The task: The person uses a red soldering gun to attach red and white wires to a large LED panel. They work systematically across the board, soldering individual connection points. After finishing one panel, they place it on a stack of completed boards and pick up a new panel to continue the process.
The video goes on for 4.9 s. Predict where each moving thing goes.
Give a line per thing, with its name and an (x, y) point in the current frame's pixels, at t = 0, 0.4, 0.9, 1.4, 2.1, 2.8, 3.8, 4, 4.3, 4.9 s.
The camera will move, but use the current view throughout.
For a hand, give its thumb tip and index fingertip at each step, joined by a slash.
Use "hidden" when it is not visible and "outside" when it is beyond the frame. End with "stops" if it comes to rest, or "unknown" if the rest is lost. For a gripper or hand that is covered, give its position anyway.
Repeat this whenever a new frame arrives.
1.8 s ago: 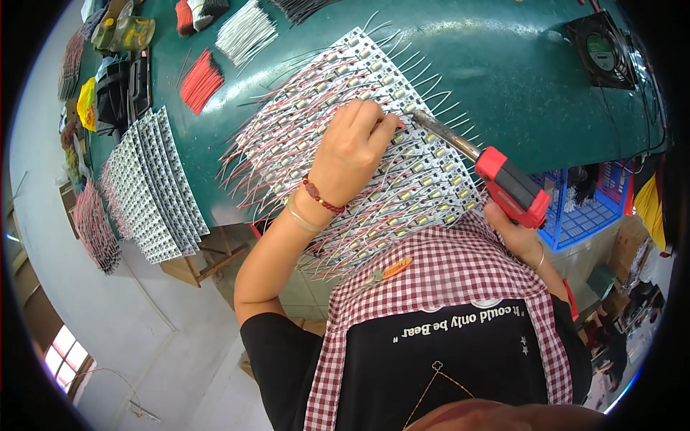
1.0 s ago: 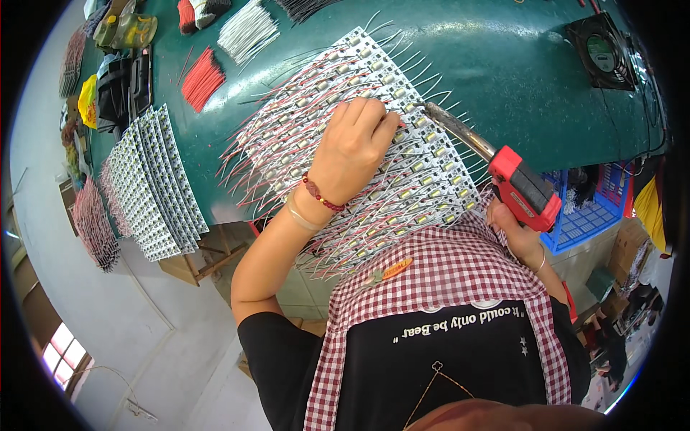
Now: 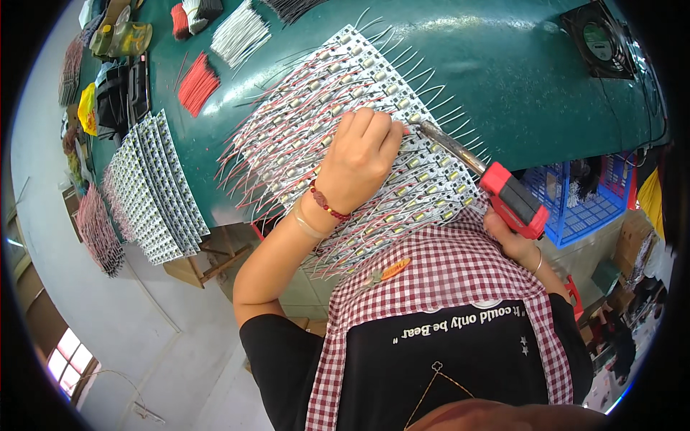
red soldering gun: (503, 190) (507, 189) (516, 196) (503, 197) (516, 202) (474, 176) (430, 183) (425, 186) (429, 181) (430, 171)
left hand: (393, 140)/(402, 125) (394, 139)/(401, 125) (393, 156)/(409, 136) (402, 153)/(408, 141) (402, 156)/(412, 146) (448, 216)/(441, 213) (436, 205)/(430, 191) (432, 205)/(429, 192) (431, 203)/(432, 188) (422, 196)/(422, 189)
right hand: (486, 218)/(486, 213) (490, 214)/(489, 219) (490, 226)/(490, 216) (484, 230)/(487, 218) (489, 231)/(489, 224) (454, 216)/(464, 187) (441, 217)/(448, 177) (444, 213)/(447, 178) (443, 215)/(449, 176) (443, 208)/(450, 167)

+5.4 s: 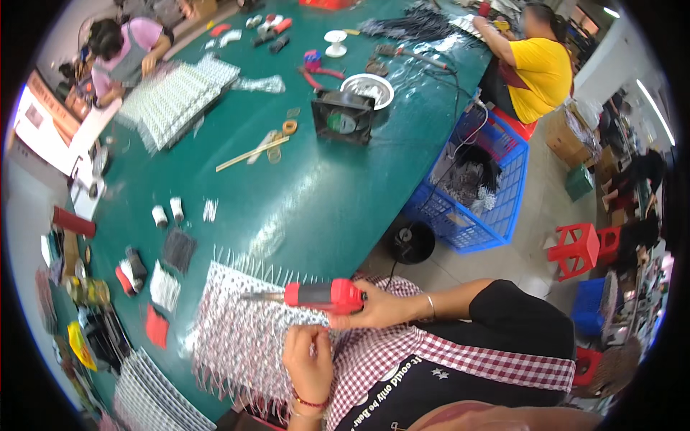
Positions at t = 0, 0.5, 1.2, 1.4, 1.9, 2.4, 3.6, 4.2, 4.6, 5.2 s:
red soldering gun: (309, 295) (377, 263) (398, 286) (402, 282) (401, 287) (403, 282) (412, 291) stops
left hand: (320, 332)/(320, 332) (284, 337)/(286, 326) (293, 327)/(295, 313) (298, 326)/(296, 316) (298, 325)/(295, 316) (294, 323)/(295, 314) (306, 329)/(307, 316) (304, 328)/(307, 318) stops
right hand: (333, 327)/(321, 303) (388, 288)/(376, 283) (406, 314)/(403, 311) (409, 314)/(403, 310) (409, 314)/(404, 311) (411, 313)/(402, 312) (417, 320)/(414, 314) stops

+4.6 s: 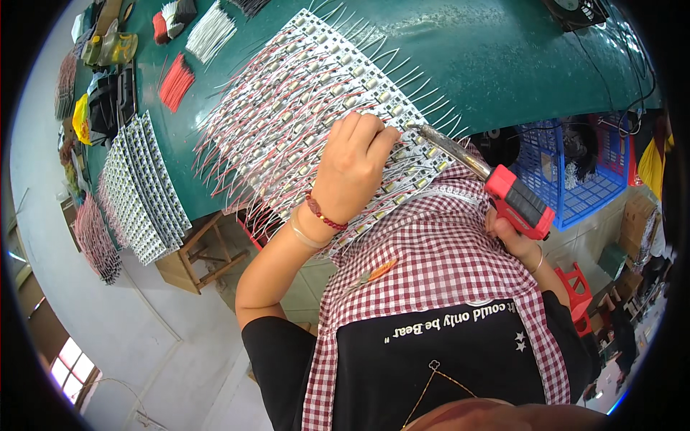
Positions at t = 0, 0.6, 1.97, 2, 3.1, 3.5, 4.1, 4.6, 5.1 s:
red soldering gun: (509, 192) (503, 193) (513, 205) (511, 205) (517, 206) (521, 212) (506, 216) stops
left hand: (381, 144)/(396, 137) (383, 142)/(395, 134) (396, 163)/(409, 149) (396, 163)/(410, 150) (396, 161)/(408, 150) (397, 171)/(414, 160) (407, 172)/(419, 160) stops
right hand: (488, 226)/(487, 216) (487, 227)/(487, 216) (491, 237)/(493, 231) (491, 236)/(492, 230) (494, 236)/(495, 234) (496, 241)/(497, 240) (493, 245)/(494, 235) stops

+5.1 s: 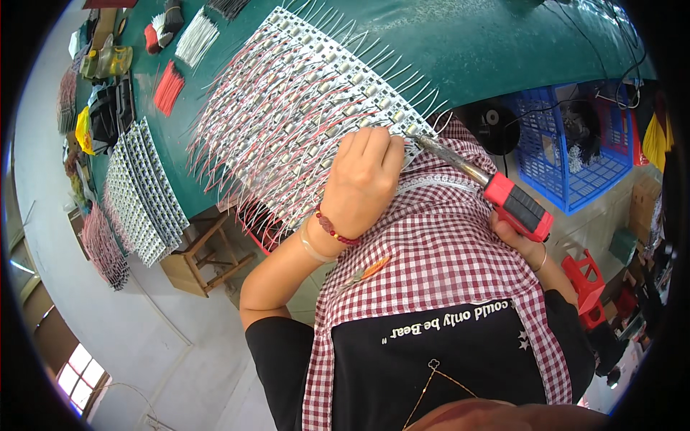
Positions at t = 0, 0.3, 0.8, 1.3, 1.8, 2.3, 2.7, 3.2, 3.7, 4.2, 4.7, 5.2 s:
red soldering gun: (508, 197) (506, 196) (513, 197) (649, 136) (631, 55) (637, 121) (532, 156) (504, 179) (503, 181) (505, 183) (510, 188) (501, 190)
left hand: (389, 156)/(400, 142) (389, 156)/(400, 142) (390, 155)/(401, 142) (369, 159)/(378, 152) (398, 212)/(397, 207) (414, 198)/(414, 197) (393, 167)/(396, 160) (393, 164)/(400, 148) (390, 162)/(399, 147) stops
right hand: (492, 228)/(493, 218) (491, 226)/(492, 216) (494, 227)/(496, 220) (634, 150)/(623, 114) (618, 48)/(612, 55) (619, 115)/(615, 94) (518, 187)/(509, 156) (490, 208)/(489, 203) (488, 210)/(487, 205) (488, 214)/(487, 206) stops

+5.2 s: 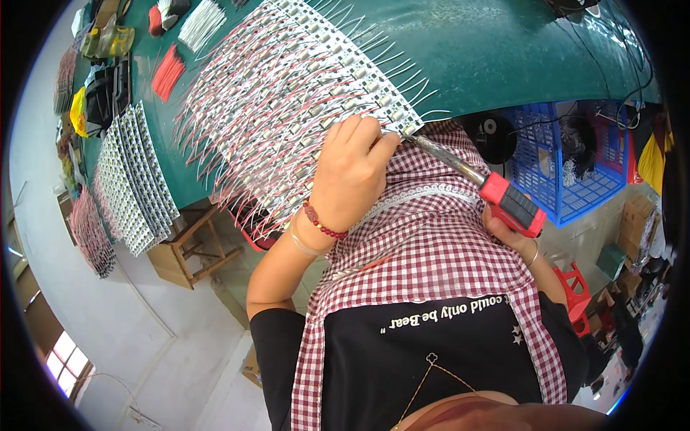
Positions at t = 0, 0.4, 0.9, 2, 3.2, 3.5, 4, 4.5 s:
red soldering gun: (502, 197) (510, 199) (513, 201) (568, 86) (588, 30) (581, 39) (566, 15) outside
LED panel with red and white wires: (299, 100) (299, 100) (299, 100) (299, 100) (286, 106) (261, 146) (252, 178) (95, 246)
left hand: (382, 151)/(393, 142) (378, 147)/(394, 139) (379, 144)/(393, 140) (206, 157)/(200, 162) (373, 192)/(374, 163) (309, 238)/(283, 238) (269, 244)/(247, 214) (123, 297)/(109, 291)
right hand: (483, 226)/(484, 218) (486, 229)/(488, 222) (486, 229)/(487, 221) (565, 118)/(533, 92) (582, 57)/(546, 26) (574, 60)/(543, 32) (561, 46)/(521, 17) outside

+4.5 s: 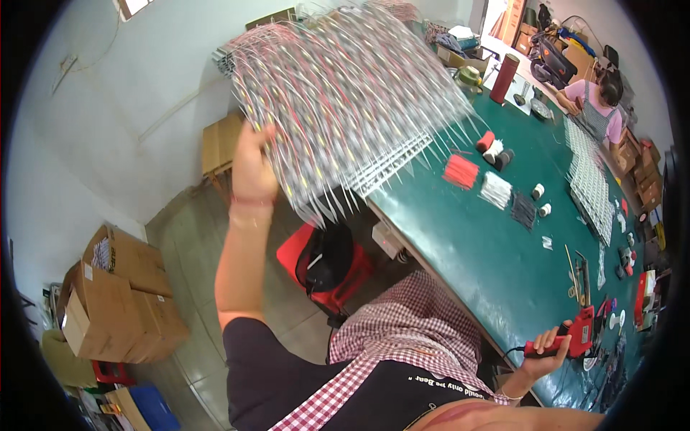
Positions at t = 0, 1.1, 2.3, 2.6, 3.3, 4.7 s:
red soldering gun: (581, 328) (574, 323) (569, 347) (568, 357) (570, 360) (563, 371)
LED panel with red and white wires: (347, 108) (307, 82) (302, 79) stops
LED panel with white edge wires: (345, 122) (345, 122) (335, 120) (337, 121) (339, 129) (502, 309)
left hand: (272, 128)/(271, 102) (292, 104)/(279, 99) (344, 126)/(379, 137) (351, 120)/(382, 133) (348, 143)/(355, 141) (480, 306)/(489, 272)
right hand: (571, 336)/(569, 321) (564, 330)/(562, 316) (559, 355)/(558, 341) (559, 363)/(558, 349) (559, 368)/(558, 354) (552, 380)/(550, 366)

